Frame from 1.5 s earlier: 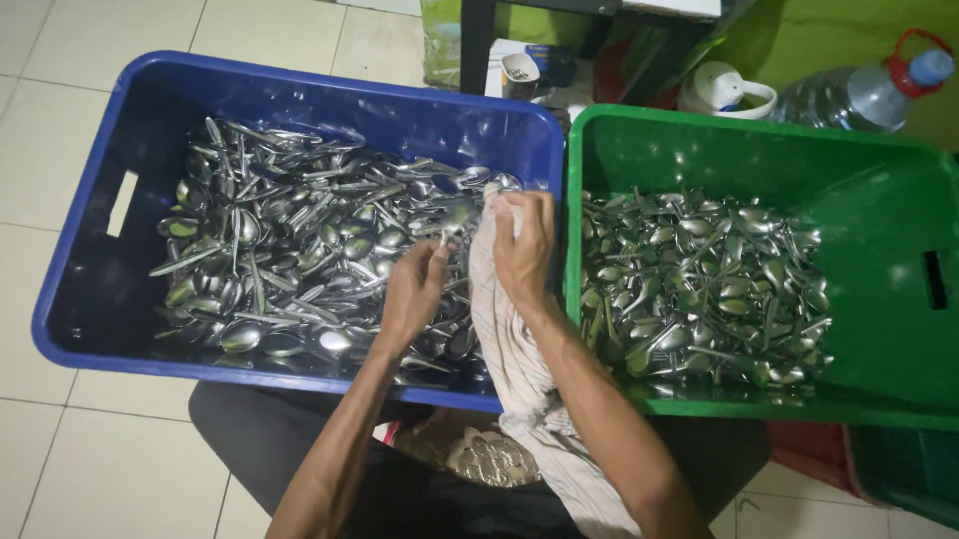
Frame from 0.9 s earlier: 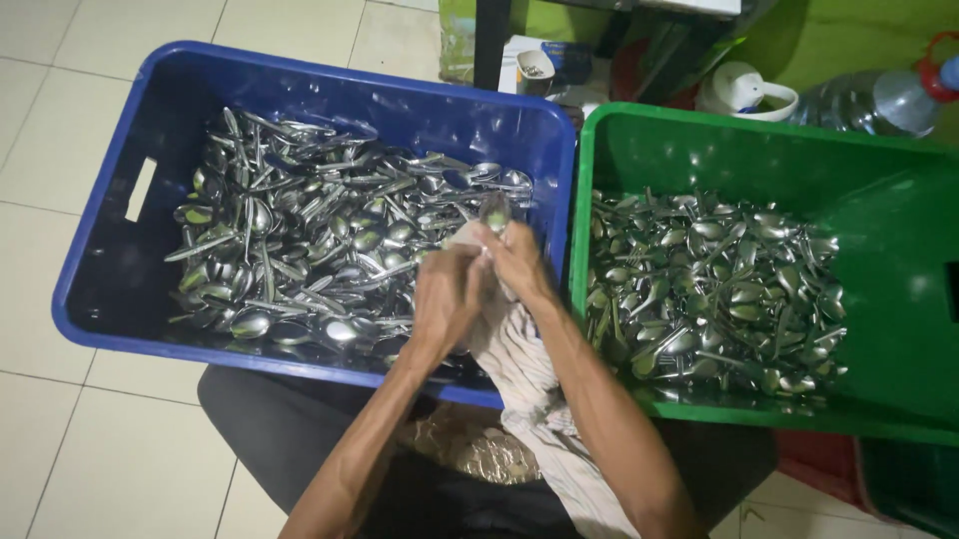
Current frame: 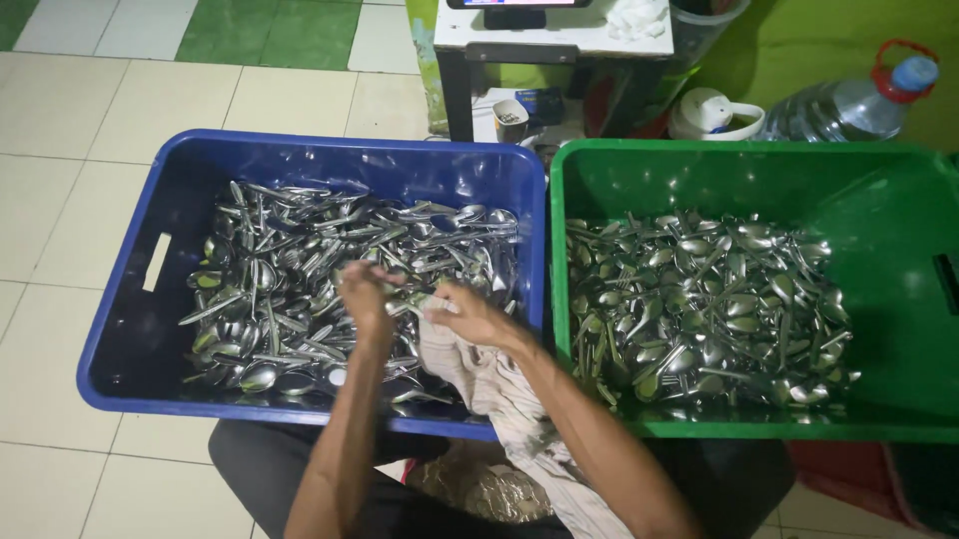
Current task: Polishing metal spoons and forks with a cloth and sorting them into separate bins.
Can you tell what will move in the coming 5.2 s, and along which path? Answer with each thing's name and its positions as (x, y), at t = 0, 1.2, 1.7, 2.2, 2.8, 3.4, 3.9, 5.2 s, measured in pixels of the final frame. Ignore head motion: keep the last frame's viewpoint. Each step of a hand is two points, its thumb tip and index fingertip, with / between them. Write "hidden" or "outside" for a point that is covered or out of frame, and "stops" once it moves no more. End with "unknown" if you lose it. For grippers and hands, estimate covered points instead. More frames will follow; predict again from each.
metal spoon: hidden hidden (379, 212) (423, 266) (437, 255) (421, 253) (371, 229) (431, 247)
left hand: (348, 264)/(365, 263) (437, 228)/(414, 222) (377, 198)/(375, 195) (407, 244)/(411, 249) (422, 236)/(422, 241) (402, 225)/(404, 235) (389, 249)/(410, 254) (424, 274)/(438, 281)
right hand: (430, 322)/(435, 307) (451, 321)/(451, 319) (456, 304)/(463, 301) (454, 272)/(444, 267) (437, 280)/(447, 283) (443, 292)/(446, 297) (452, 309)/(441, 294) (466, 236)/(465, 226)

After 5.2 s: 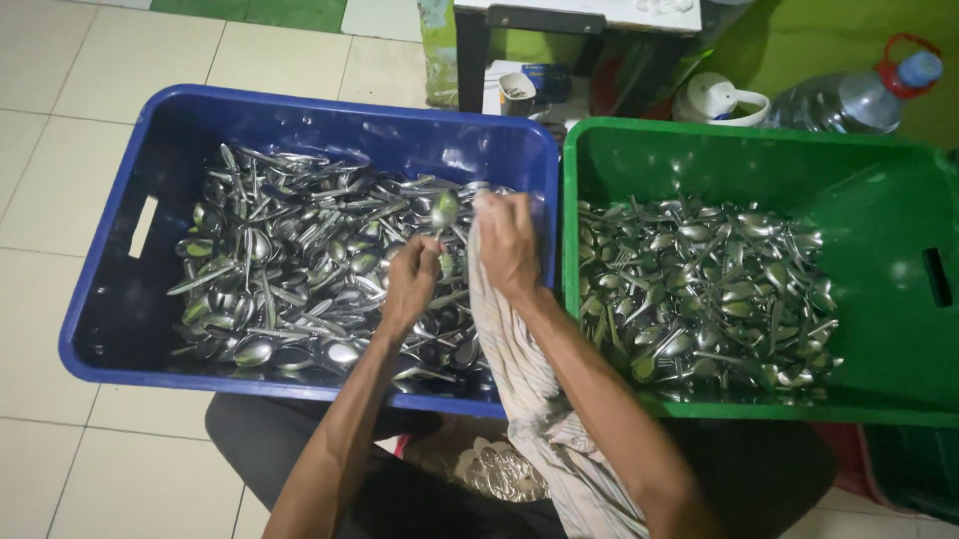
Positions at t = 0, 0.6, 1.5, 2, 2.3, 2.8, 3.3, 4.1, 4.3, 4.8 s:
white striped cloth: (527, 382) (538, 393) (511, 374) (505, 373) (505, 376) (508, 379) (521, 377) (512, 386) stops
metal spoon: (441, 222) (454, 244) (458, 234) (449, 232) (433, 237) (378, 217) (378, 216) (431, 247) (427, 241) (416, 240)
left hand: (432, 249)/(446, 257) (453, 264)/(452, 267) (467, 210)/(470, 215) (446, 202)/(470, 218) (415, 200)/(434, 222) (366, 197)/(388, 219) (371, 196)/(390, 218) (421, 198)/(436, 226) (410, 194)/(426, 219) (402, 189)/(414, 205)
right hand: (479, 211)/(478, 200) (451, 234)/(450, 230) (453, 250)/(451, 238) (436, 247)/(438, 247) (444, 262)/(437, 268) (459, 261)/(458, 262) (479, 246)/(496, 241) (445, 274)/(444, 268) stops

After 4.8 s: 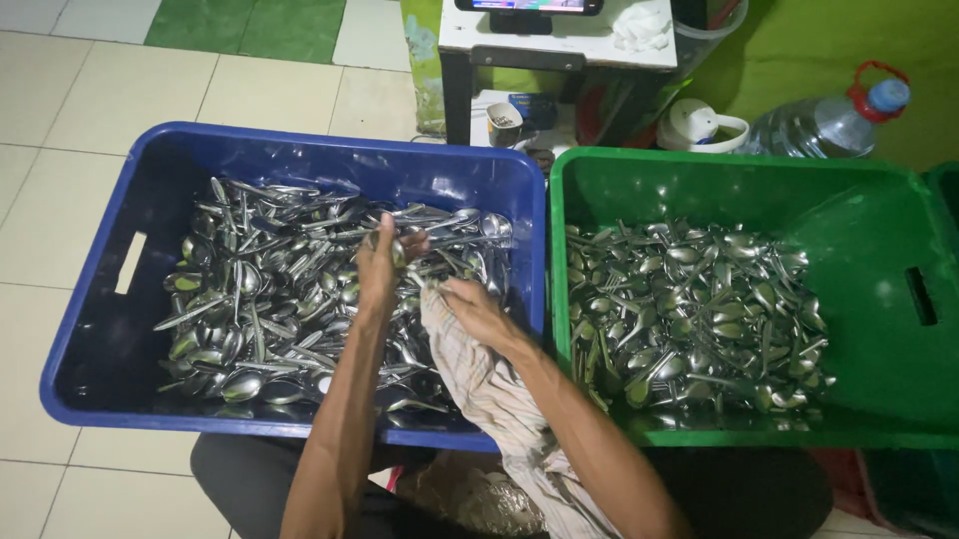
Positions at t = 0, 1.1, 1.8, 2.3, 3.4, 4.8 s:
white striped cloth: (502, 407) (522, 415) (520, 408) (516, 422) (518, 441) (512, 405)
metal spoon: (408, 266) (444, 256) (458, 270) (433, 278) (377, 219) (408, 224)
left hand: (392, 218)/(405, 232) (428, 280)/(443, 299) (449, 287)/(458, 282) (419, 259)/(444, 254) (354, 209)/(368, 200) (393, 267)/(401, 271)
right hand: (435, 296)/(434, 290) (470, 233)/(476, 229) (486, 235)/(483, 231) (441, 266)/(441, 262) (438, 328)/(451, 330) (485, 252)/(493, 243)

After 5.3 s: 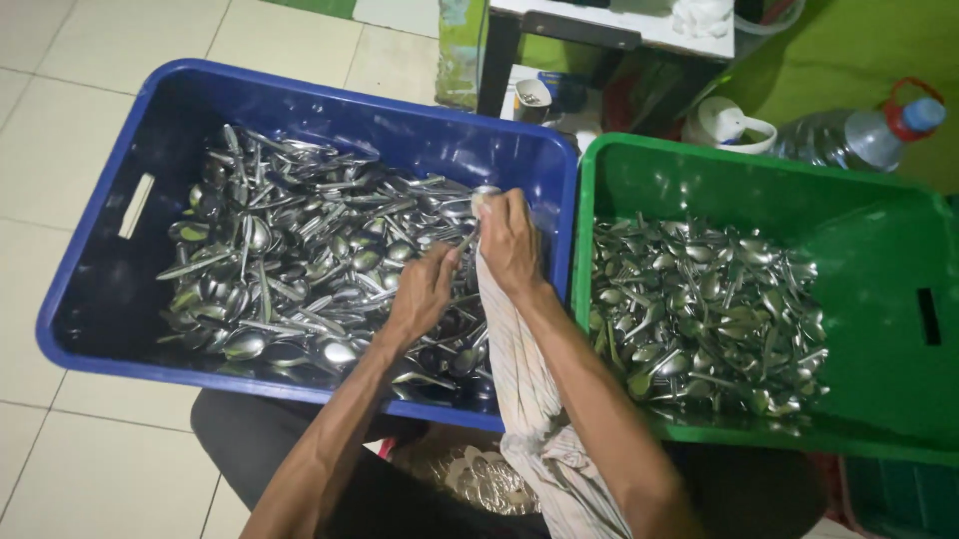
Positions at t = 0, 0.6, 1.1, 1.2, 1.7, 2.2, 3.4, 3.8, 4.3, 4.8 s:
white striped cloth: (529, 389) (535, 386) (525, 370) (526, 369) (519, 396) (517, 395) (510, 401) (538, 396) (544, 401) (537, 391)
metal spoon: (466, 243) (483, 208) (495, 191) (493, 189) (453, 229) (422, 245) (400, 200) (476, 212) (479, 208) (491, 231)
left hand: (454, 252)/(459, 268) (448, 248)/(460, 265) (478, 247)/(483, 262) (479, 246)/(484, 257) (459, 189)/(469, 194) (400, 177)/(424, 201) (417, 212)/(447, 216) (464, 228)/(482, 238) (470, 237)/(483, 243) (486, 246)/(490, 249)
right hand: (482, 209)/(487, 205) (541, 191)/(540, 184) (492, 225)/(480, 229) (481, 228)/(470, 225) (438, 262)/(442, 256) (442, 277)/(448, 290) (446, 273)/(442, 269) (493, 219)/(495, 207) (518, 208)/(511, 195) (523, 207)/(525, 194)

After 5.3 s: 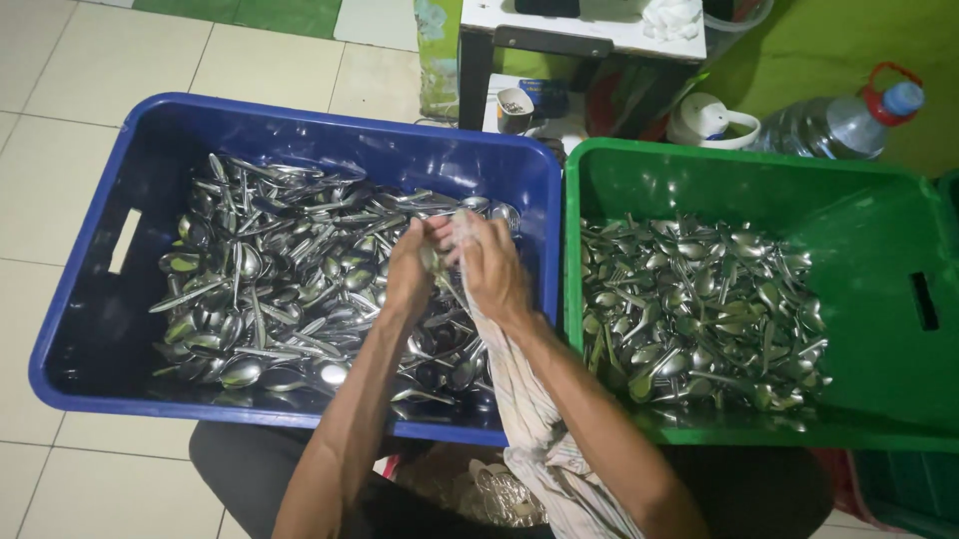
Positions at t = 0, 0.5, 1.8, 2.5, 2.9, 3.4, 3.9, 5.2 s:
white striped cloth: (532, 407) (520, 408) (531, 427) (511, 408) (498, 379) (507, 392) (520, 430) (532, 392)
metal spoon: (435, 262) (437, 258) (468, 225) (392, 245) (487, 144) hidden hidden hidden
left hand: (422, 216)/(448, 222) (423, 222)/(449, 233) (442, 238)/(475, 243) (396, 248)/(391, 238) (439, 195)/(416, 169) (435, 301)/(445, 317) (460, 355)/(466, 330) (433, 260)/(429, 264)
right hand: (461, 243)/(455, 227) (437, 279)/(433, 266) (463, 257)/(457, 228) (435, 296)/(451, 291) (472, 255)/(462, 240) (486, 342)/(485, 316) (541, 420)/(523, 401) (494, 240)/(496, 233)

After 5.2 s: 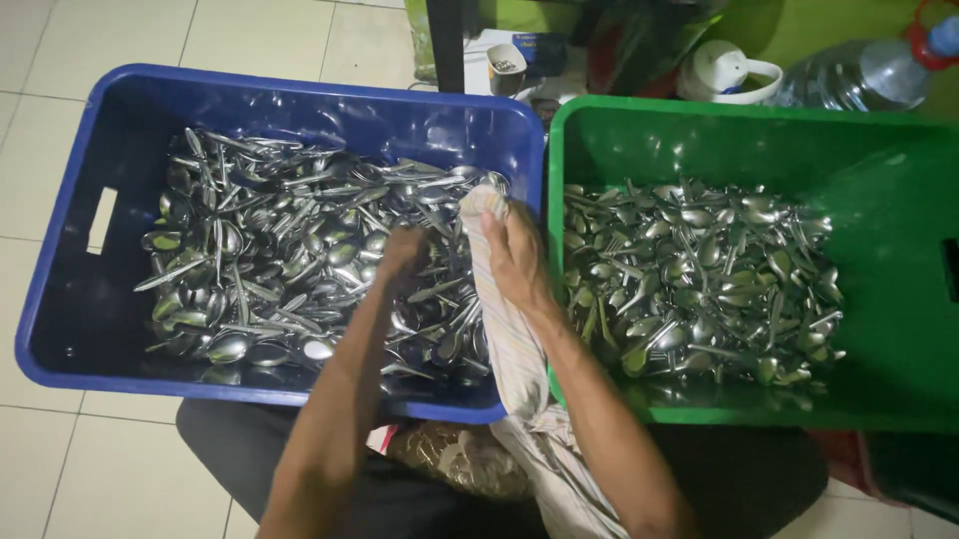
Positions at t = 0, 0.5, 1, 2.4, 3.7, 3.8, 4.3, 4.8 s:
white striped cloth: (521, 374) (540, 397) (536, 402) (526, 385) stops
metal spoon: hidden (428, 234) (429, 243) (367, 239) (364, 193) (361, 202) (426, 217) (401, 227)
left hand: (428, 236)/(424, 239) (415, 256)/(431, 274) (422, 260)/(426, 267) (317, 170)/(348, 186) (360, 186)/(349, 201) (369, 195)/(363, 214) (421, 202)/(423, 226) (378, 187)/(395, 210)
right hand: (482, 216)/(485, 209) (444, 202)/(448, 198) (441, 212)/(430, 201) (420, 309)/(428, 295) (472, 219)/(485, 202) (469, 219)/(480, 201) (425, 248)/(427, 245) (433, 270)/(438, 272)

